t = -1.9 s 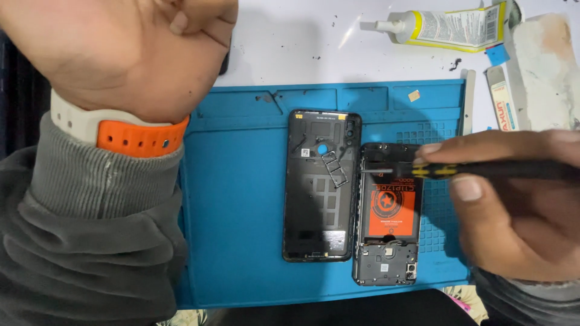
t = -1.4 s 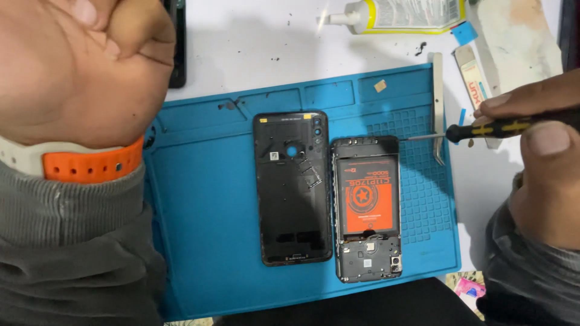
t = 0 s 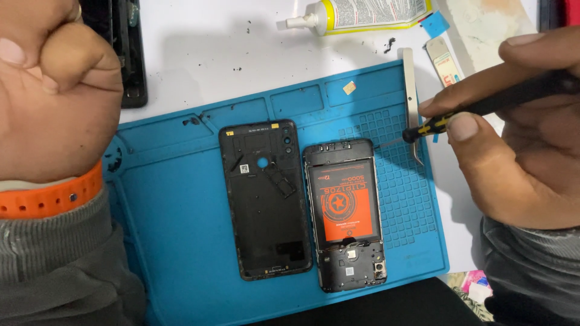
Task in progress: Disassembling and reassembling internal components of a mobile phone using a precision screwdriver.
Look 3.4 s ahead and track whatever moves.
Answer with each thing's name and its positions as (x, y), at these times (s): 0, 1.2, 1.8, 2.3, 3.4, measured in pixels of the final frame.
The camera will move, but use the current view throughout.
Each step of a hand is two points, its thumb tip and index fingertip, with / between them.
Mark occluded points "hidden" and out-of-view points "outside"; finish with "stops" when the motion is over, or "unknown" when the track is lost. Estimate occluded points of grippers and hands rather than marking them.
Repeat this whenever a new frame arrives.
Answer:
black and yellow precision screwdriver: (476, 110) (472, 114) (466, 119) (451, 141) (447, 133)
right hand: (455, 119)/(501, 50) (455, 124)/(498, 52) (451, 134)/(490, 63) (426, 163)/(454, 111) (443, 150)/(462, 71)

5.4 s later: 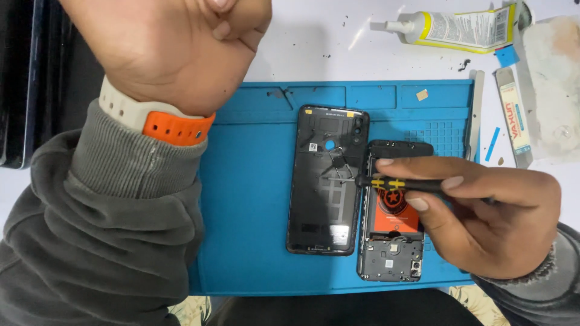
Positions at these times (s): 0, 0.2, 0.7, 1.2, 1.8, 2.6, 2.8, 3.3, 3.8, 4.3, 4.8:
black and yellow precision screwdriver: (410, 185) (404, 184) (405, 186) (507, 161) (521, 153) (518, 154) (515, 156) (543, 151) (525, 124) (518, 123) (517, 122)
tiny phone screw: (320, 177) (320, 177) (319, 181) (384, 170) (403, 159) (402, 155) (401, 155) (424, 153) (428, 142) stops
left hand: outside outside outside (389, 95)/(387, 132) (401, 147)/(392, 178) (401, 144)/(392, 178) (402, 145)/(392, 176) (393, 81)/(389, 129) (381, 60)/(385, 108) stops
right hand: (427, 207)/(446, 182) (421, 204)/(438, 182) (421, 205)/(439, 182) (554, 163)/(507, 145) (573, 160)/(525, 135) (570, 158)/(519, 136) (565, 163)/(516, 140) outside/(545, 136) (545, 115)/(499, 114) (541, 112)/outside (539, 107)/outside

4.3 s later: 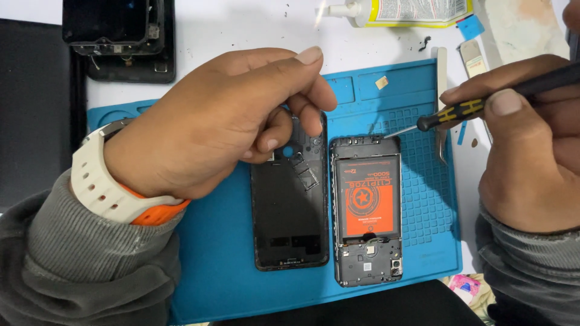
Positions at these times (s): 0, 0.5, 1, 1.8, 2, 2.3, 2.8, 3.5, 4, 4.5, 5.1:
black and yellow precision screwdriver: (480, 105) (479, 104) (471, 142) (478, 125) (478, 125) (473, 138) (472, 141) (476, 132) (478, 133) (474, 132) (366, 203)
left hand: (314, 55)/(333, 109) (314, 55)/(333, 109) (313, 56)/(333, 107) (315, 50)/(331, 109) (315, 52)/(333, 109) (314, 51)/(332, 109) (315, 51)/(334, 110) (314, 51)/(333, 108) (247, 10)/(272, 31) outside/(170, 19) outside/(191, 17)
right hand: (503, 91)/(543, 17) (501, 85)/(552, 12) (458, 155)/(559, 99) (470, 131)/(512, 48) (439, 128)/(446, 116) (424, 148)/(456, 125) (461, 159)/(565, 83) (467, 146)/(560, 61) (459, 142)/(558, 65) (478, 133)/(449, 119) (390, 218)/(394, 210)

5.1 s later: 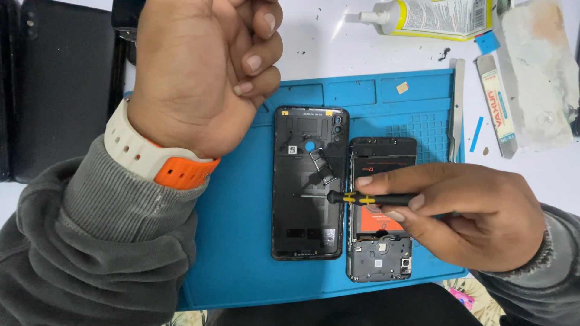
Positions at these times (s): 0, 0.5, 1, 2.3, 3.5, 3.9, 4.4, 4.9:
black and yellow precision screwdriver: (385, 199) (444, 182) (453, 156) (489, 163) (478, 165) (481, 161) (488, 159) (489, 162)
tiny phone screw: (301, 196) (327, 186) (351, 173) (363, 172) (359, 167) (360, 161) (367, 158) (365, 160)
left hand: outside/(245, 12) (344, 48)/(352, 86) (353, 107)/(352, 140) (359, 145)/(354, 185) (359, 150)/(374, 173) (359, 152)/(370, 177) (366, 158)/(353, 192) (365, 153)/(348, 193)
right hand: (407, 216)/(414, 206) (461, 180)/(446, 162) (460, 155)/(518, 116) (522, 161)/(491, 143) (505, 162)/(478, 137) (517, 163)/(485, 134) (533, 166)/(501, 139) (536, 168)/(502, 144)

